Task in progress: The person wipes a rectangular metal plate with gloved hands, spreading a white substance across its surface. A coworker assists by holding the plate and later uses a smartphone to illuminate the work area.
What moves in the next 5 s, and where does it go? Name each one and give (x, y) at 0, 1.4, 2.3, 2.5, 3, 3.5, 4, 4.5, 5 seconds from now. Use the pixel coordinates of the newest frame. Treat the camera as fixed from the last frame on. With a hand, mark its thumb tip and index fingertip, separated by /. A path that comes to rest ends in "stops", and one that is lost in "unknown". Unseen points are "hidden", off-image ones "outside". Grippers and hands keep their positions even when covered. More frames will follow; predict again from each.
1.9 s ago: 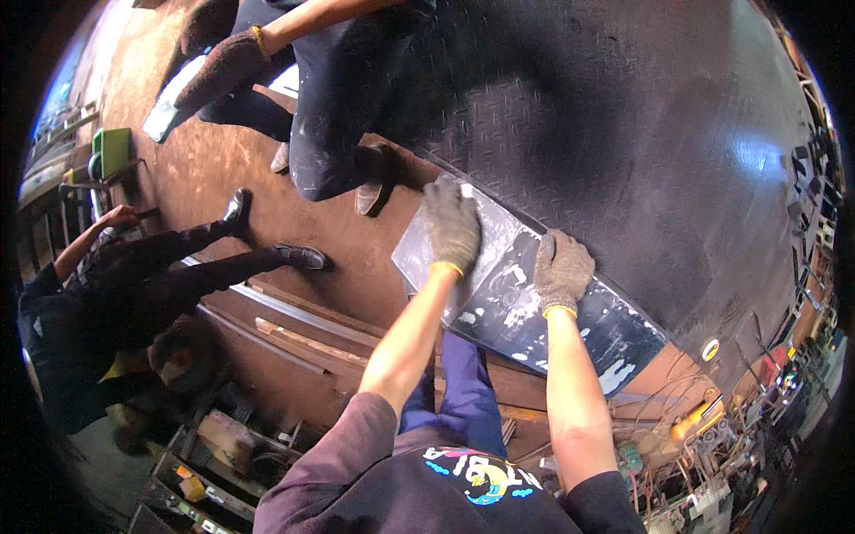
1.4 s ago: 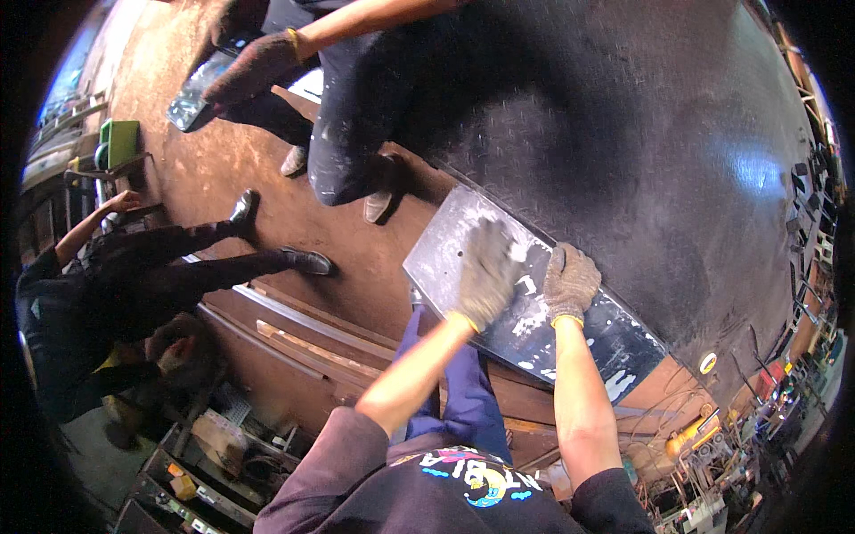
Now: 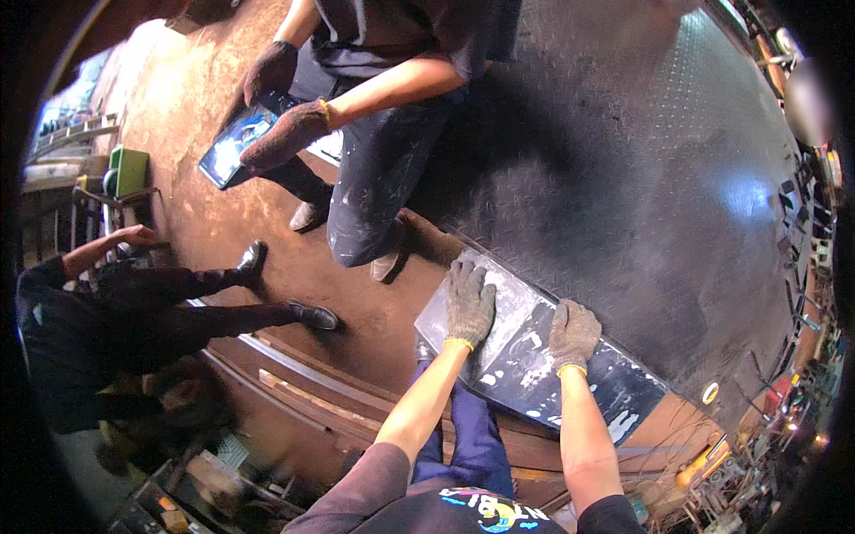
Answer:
small white piece of sandpaper: (473, 274) hidden (494, 285) (465, 266) (480, 275) (480, 296) (452, 281) (450, 298) (446, 308)
left hand: (492, 288)/(482, 271) (508, 303)/(498, 283) (521, 311)/(514, 287) (487, 282)/(476, 259) (497, 294)/(487, 270) (495, 319)/(491, 296) (459, 301)/(452, 282) (453, 308)/(442, 289) (454, 318)/(440, 301)

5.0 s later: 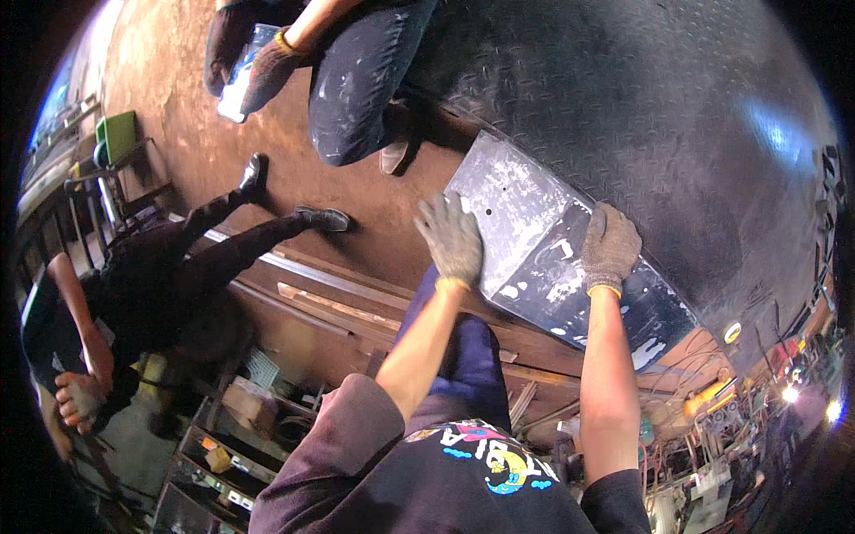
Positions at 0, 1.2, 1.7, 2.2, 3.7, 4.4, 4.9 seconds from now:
small white piece of sandpaper: (460, 204) (490, 180) (500, 186) (490, 158) (516, 185) (469, 163) (440, 204)
left hand: (468, 215)/(452, 196) (499, 193)/(481, 167) (502, 201)/(488, 173) (500, 170)/(477, 143) (528, 206)/(523, 175) (489, 180)/(480, 155) (460, 206)/(445, 189)
right hand: (595, 213)/(601, 205) (588, 209)/(595, 210) (595, 212)/(600, 208) (585, 210)/(593, 205) (590, 210)/(599, 206) (591, 208)/(599, 203) (528, 220)/(529, 177)

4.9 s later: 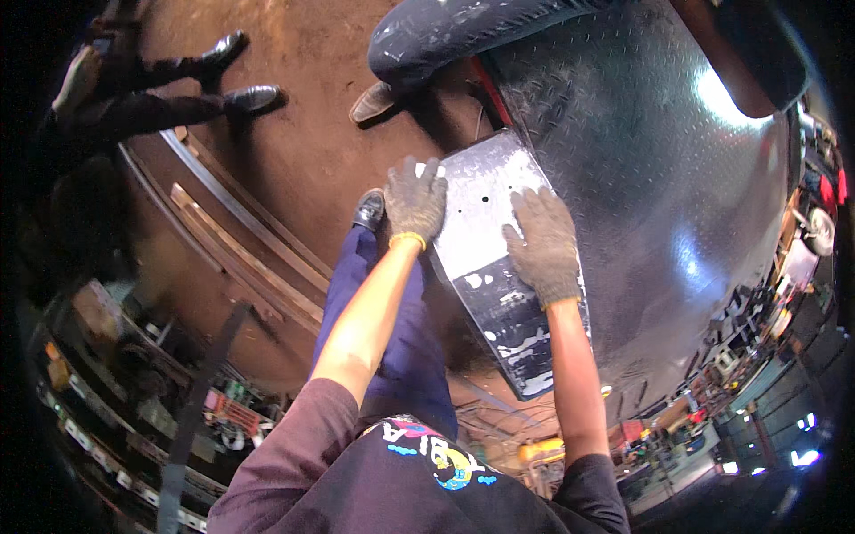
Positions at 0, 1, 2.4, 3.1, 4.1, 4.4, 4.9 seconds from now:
small white piece of sandpaper: (426, 171) (384, 211) (479, 154) (467, 179) (467, 199) (456, 184) (478, 210)
left hand: (447, 183)/(437, 161) (370, 218)/(373, 203) (483, 172)/(470, 141) (474, 203)/(469, 168) (466, 207)/(468, 177) (454, 197)/(452, 166) (478, 230)/(479, 199)
right hand: (516, 225)/(534, 191) (461, 227)/(461, 190) (555, 217)/(576, 201) (550, 210)/(574, 195) (547, 208)/(568, 196) stops

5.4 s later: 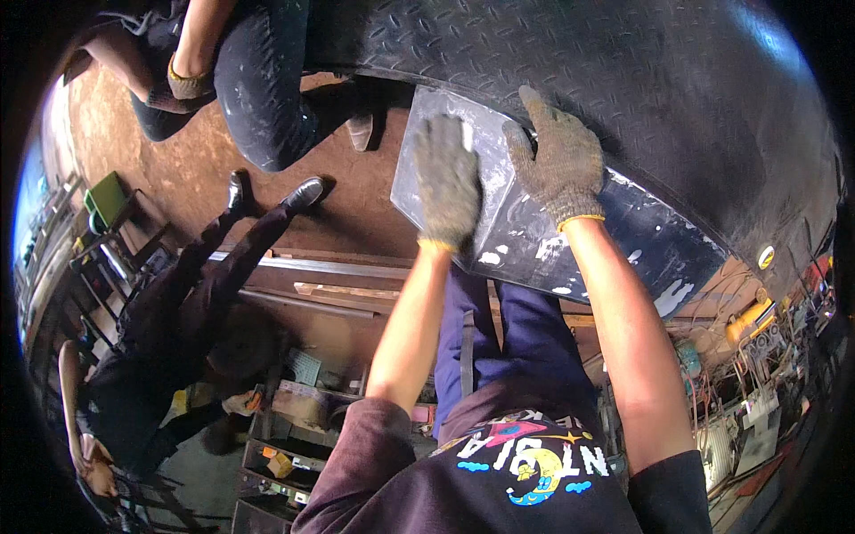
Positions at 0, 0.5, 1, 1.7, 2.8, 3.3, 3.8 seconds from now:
small white piece of sandpaper: (465, 136) (461, 129) (448, 156) (421, 177) (455, 134) (441, 165) (442, 154)
left hand: (466, 148)/(446, 114) (475, 162)/(466, 133) (449, 230)/(442, 225) (455, 234)/(463, 217) (481, 229)/(482, 220) (469, 227)/(473, 219) (471, 226)/(467, 220)
right hand: (505, 126)/(527, 86) (507, 121)/(525, 78) (461, 182)/(430, 133) (435, 193)/(405, 158) (474, 155)/(442, 147) (455, 205)/(431, 182) (440, 170)/(421, 134)

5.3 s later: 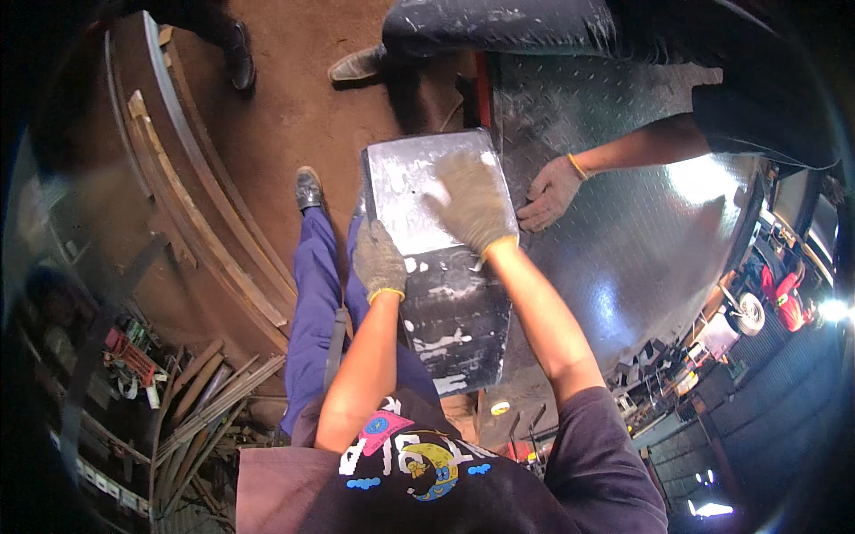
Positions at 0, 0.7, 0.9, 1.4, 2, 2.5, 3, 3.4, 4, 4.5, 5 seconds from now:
small white piece of sandpaper: (437, 192) (408, 162) (416, 149) (404, 162) (420, 178) (417, 177) (392, 181) (369, 185) hidden hidden hidden
left hand: (372, 225)/(373, 223) (370, 223)/(372, 223) (373, 231)/(366, 222) (373, 222)/(372, 211) (368, 225)/(367, 219) (370, 220)/(367, 216) (379, 228)/(374, 220) (377, 224)/(369, 214) (376, 228)/(375, 225) (376, 220)/(375, 215) (387, 218)/(366, 201)
right hand: (428, 196)/(442, 162) (397, 172)/(399, 144) (408, 152)/(424, 126) (395, 162)/(403, 148) (409, 180)/(423, 155) (412, 182)/(418, 153) (389, 171)/(391, 153) (365, 195)/(360, 169) (401, 219)/(389, 187) (429, 157)/(439, 133) (450, 227)/(466, 195)

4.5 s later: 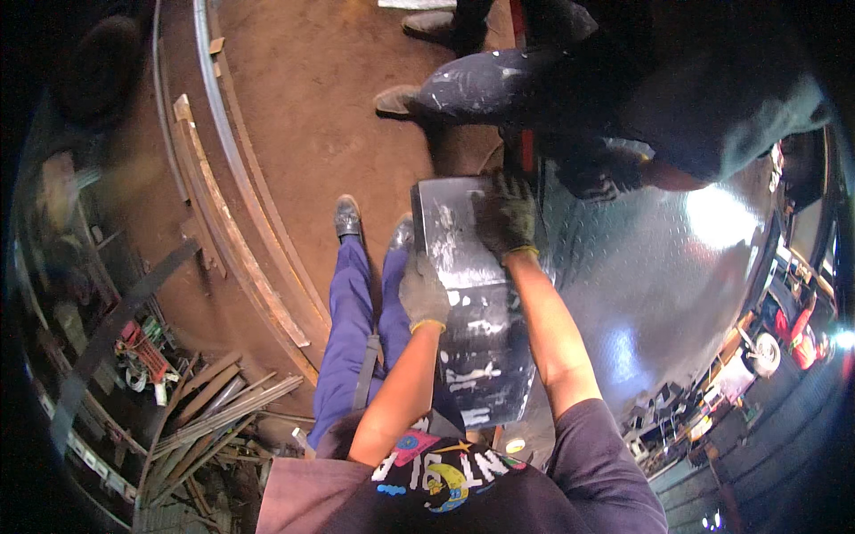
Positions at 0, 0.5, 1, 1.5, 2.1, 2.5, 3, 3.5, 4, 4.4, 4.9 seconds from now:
left hand: (420, 254)/(417, 250) (430, 253)/(411, 236) (496, 278)/(495, 242) (465, 194)/(461, 173) (474, 264)/(486, 238) (464, 242)/(471, 212) (475, 261)/(487, 235) (466, 265)/(482, 241) (458, 268)/(477, 242) (506, 238)/(521, 215) (472, 247)/(490, 223)
right hand: (473, 198)/(482, 176) (490, 266)/(506, 236) (561, 282)/(569, 271) (546, 309)/(524, 308) (549, 314)/(542, 309) (501, 237)/(523, 225) (498, 243)/(513, 232) (490, 238)/(506, 227) (458, 380)/(469, 372) (457, 407)/(467, 412) (445, 418)/(460, 424)

